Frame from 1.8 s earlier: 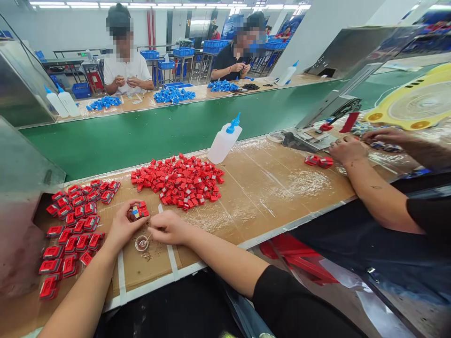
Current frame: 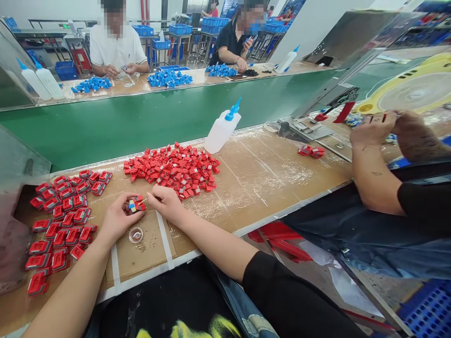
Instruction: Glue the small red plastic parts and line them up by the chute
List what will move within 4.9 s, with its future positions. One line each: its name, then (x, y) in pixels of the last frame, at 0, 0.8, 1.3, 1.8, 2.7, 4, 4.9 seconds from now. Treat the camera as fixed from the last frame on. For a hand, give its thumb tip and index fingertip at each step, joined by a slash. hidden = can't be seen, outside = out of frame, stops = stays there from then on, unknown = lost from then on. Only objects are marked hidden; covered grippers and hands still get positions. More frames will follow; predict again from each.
red plastic assembly with blue tab: (135, 205) (128, 203) (128, 198) (128, 193) (120, 203) (129, 201) (138, 198)
small red plastic insert: hidden hidden (194, 161) (144, 175) (134, 197) hidden hidden
left hand: (145, 211)/(139, 198) (138, 204)/(130, 191) unknown
right hand: (147, 194)/(159, 203) (176, 184)/(179, 184) (180, 162)/(181, 155) (140, 188)/(134, 175) (138, 199)/(127, 189) (130, 222)/(124, 196) (128, 226)/(124, 194)

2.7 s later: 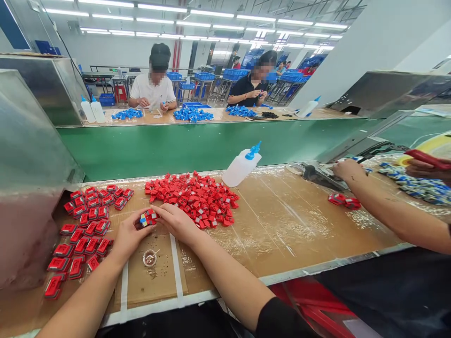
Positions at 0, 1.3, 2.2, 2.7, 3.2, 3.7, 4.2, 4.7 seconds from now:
red plastic assembly with blue tab: (147, 220) (151, 223) (156, 224) (186, 245) (317, 214) stops
red and gray plastic housing: (128, 194) (128, 194) (128, 194) (128, 194) (131, 196) (138, 216) (144, 223) (145, 224)
left hand: (155, 225)/(151, 209) (159, 232)/(155, 217) (163, 234)/(159, 222) (155, 228)/(152, 213) (138, 205)/(132, 203) (150, 221)/(140, 215) (156, 232)/(152, 215) (157, 233)/(152, 216)
right hand: (157, 219)/(149, 208) (150, 241)/(146, 213) (147, 244)/(146, 211) (183, 257)/(183, 232) (220, 225)/(218, 221) (154, 252)/(165, 256) (166, 219)/(175, 230) (162, 218)/(172, 228)

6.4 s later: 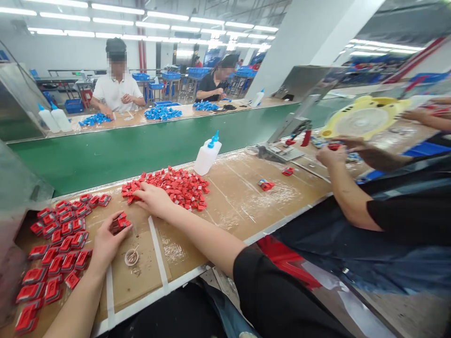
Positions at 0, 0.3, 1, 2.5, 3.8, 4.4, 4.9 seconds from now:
red and gray plastic housing: (120, 223) (124, 221) (133, 216) (134, 221) (139, 258) (199, 229) (274, 191)
small red plastic insert: (132, 198) (128, 194) (136, 210) hidden hidden hidden hidden
right hand: (136, 202)/(136, 197) (135, 192)/(136, 198) (133, 217)/(132, 211) (125, 240)/(122, 217) (116, 287)/(105, 244) (195, 228)/(197, 225) (147, 236)/(159, 240)

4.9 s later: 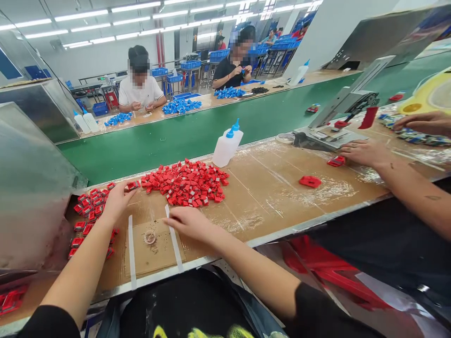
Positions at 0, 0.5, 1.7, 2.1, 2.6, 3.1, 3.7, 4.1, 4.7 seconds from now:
red and gray plastic housing: (131, 186) (140, 211) (144, 215) (145, 215) (135, 211) (134, 210) (141, 213) stops
small red plastic insert: hidden hidden hidden hidden hidden (143, 186) (146, 207) (145, 212) hidden
left hand: (140, 190)/(137, 187) (149, 215)/(142, 202) (153, 219)/(149, 206) (152, 220)/(149, 207) (143, 213)/(137, 200) (142, 213)/(136, 201) (148, 216)/(146, 204) stops
right hand: (163, 220)/(175, 225) (155, 229)/(166, 228) (155, 205)/(166, 211) (154, 205)/(166, 212) (149, 230)/(160, 228) (148, 194)/(148, 193) (145, 210)/(144, 207) (146, 214)/(141, 210) (144, 224)/(138, 198)

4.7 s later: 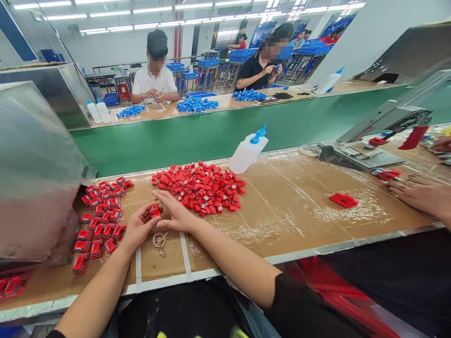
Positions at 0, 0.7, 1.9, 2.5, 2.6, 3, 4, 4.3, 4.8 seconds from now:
red and gray plastic housing: (152, 212) (154, 209) (168, 252) (160, 238) (161, 236) (168, 245) (164, 241) (164, 258) (164, 252)
left hand: (159, 217)/(157, 204) (147, 211)/(152, 199) (163, 258)/(155, 239) (168, 246)/(159, 225) (168, 246)/(164, 225) (180, 255)/(175, 249) (170, 255)/(166, 220) (179, 267)/(177, 231) (173, 254)/(175, 230)
right hand: (154, 224)/(149, 196) (150, 226)/(144, 197) (139, 282)/(137, 235) (162, 255)/(151, 228) (164, 261)/(154, 226) (161, 285)/(147, 229) (171, 235)/(152, 235) (171, 251)/(157, 257) (170, 236)/(154, 253)

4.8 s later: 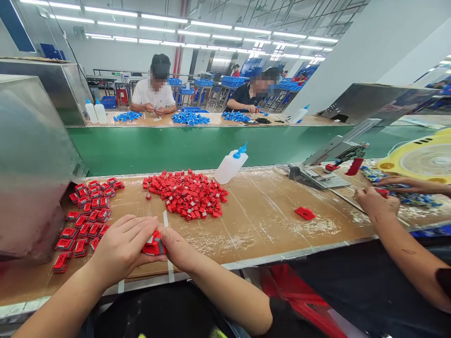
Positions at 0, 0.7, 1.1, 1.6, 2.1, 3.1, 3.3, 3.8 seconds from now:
red and gray plastic housing: (154, 244) (234, 232) (286, 213) stops
red and gray plastic housing: (118, 185) (118, 185) (125, 181) (140, 203) (145, 211) (145, 211) (142, 208) (125, 203)
left hand: (161, 249)/(164, 226) (119, 201)/(117, 189) (123, 185)/(123, 183) (141, 208)/(136, 200) (152, 219)/(148, 207) (152, 220)/(148, 208) (149, 215)/(143, 204) (135, 203)/(129, 198)
right hand: (159, 232)/(142, 249) (225, 231)/(231, 228) (165, 219)/(175, 225) (150, 236)/(161, 238) (156, 208)/(165, 217) (155, 209)/(165, 217) (158, 213)/(168, 220) (151, 201)/(150, 199)

